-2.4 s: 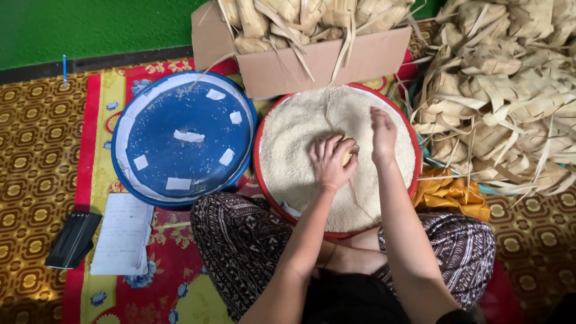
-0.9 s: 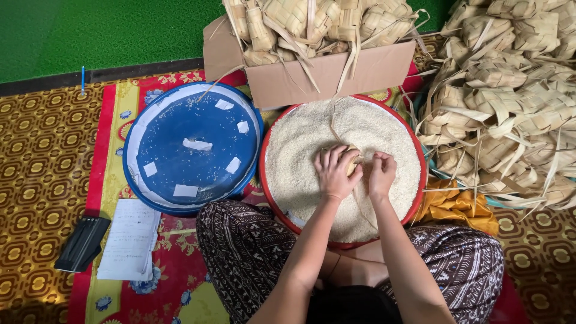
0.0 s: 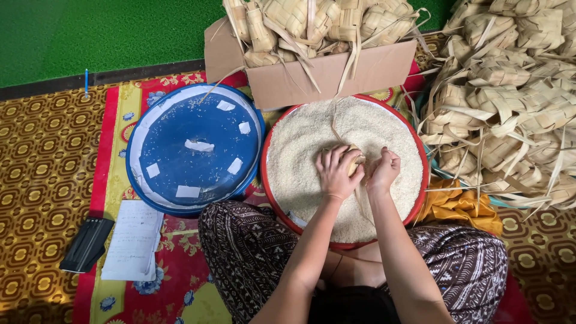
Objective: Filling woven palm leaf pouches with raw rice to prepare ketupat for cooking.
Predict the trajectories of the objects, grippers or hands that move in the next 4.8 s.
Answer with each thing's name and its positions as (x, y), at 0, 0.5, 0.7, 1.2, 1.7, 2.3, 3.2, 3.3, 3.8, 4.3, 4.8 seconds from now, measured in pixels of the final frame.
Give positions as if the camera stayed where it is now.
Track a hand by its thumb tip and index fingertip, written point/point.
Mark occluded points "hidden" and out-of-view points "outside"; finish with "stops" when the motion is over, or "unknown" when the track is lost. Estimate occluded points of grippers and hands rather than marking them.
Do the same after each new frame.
right hand: (388, 147)/(389, 152) (391, 156)/(386, 160) (389, 157)/(385, 166) (389, 158)/(385, 169) (388, 160)/(384, 161) (378, 156)/(378, 157) (365, 156)/(364, 157) (365, 155)/(364, 157) (381, 137)/(369, 137) (373, 156)/(372, 155) (372, 155)/(372, 155)

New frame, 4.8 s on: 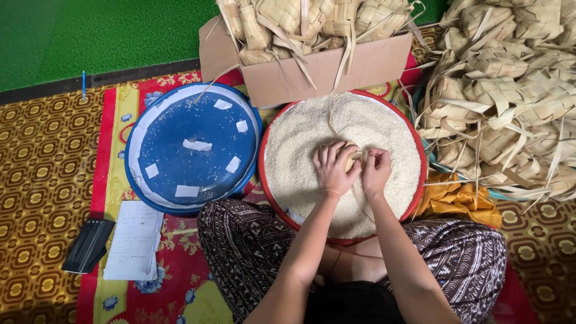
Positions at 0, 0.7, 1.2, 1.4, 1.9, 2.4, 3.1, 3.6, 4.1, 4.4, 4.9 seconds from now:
woven palm leaf pouch: (342, 157) (343, 157) (343, 157) (343, 158) (343, 159) (345, 158) (341, 154) (327, 163) (342, 163) stops
left hand: (358, 160)/(356, 147) (358, 161)/(357, 147) (358, 161)/(357, 148) (358, 161)/(357, 148) (359, 162)/(357, 149) (362, 160)/(360, 147) (359, 157)/(355, 144) (361, 154)/(357, 137) (361, 167)/(357, 149) stops
right hand: (371, 151)/(371, 151) (371, 152)/(370, 151) (372, 152)/(371, 151) (372, 153)/(371, 152) (391, 136)/(382, 139) (382, 146)/(377, 150) (375, 128)/(367, 127) (375, 137)/(382, 141) (380, 149)/(376, 149) (400, 141)/(390, 142) (378, 148)/(370, 144)

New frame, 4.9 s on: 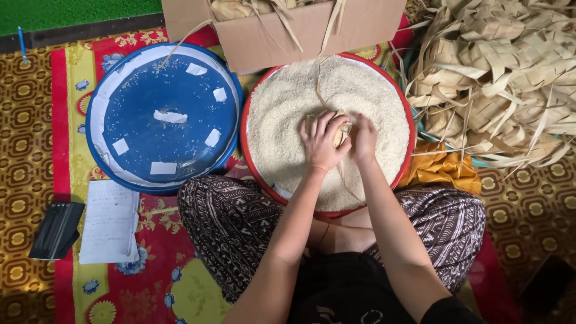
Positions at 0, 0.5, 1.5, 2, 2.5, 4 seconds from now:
right hand: (363, 112)/(355, 108) (371, 106)/(358, 103) (364, 111)/(355, 107) (375, 112)/(371, 111) (352, 128)/(351, 125) (353, 129)/(352, 124)

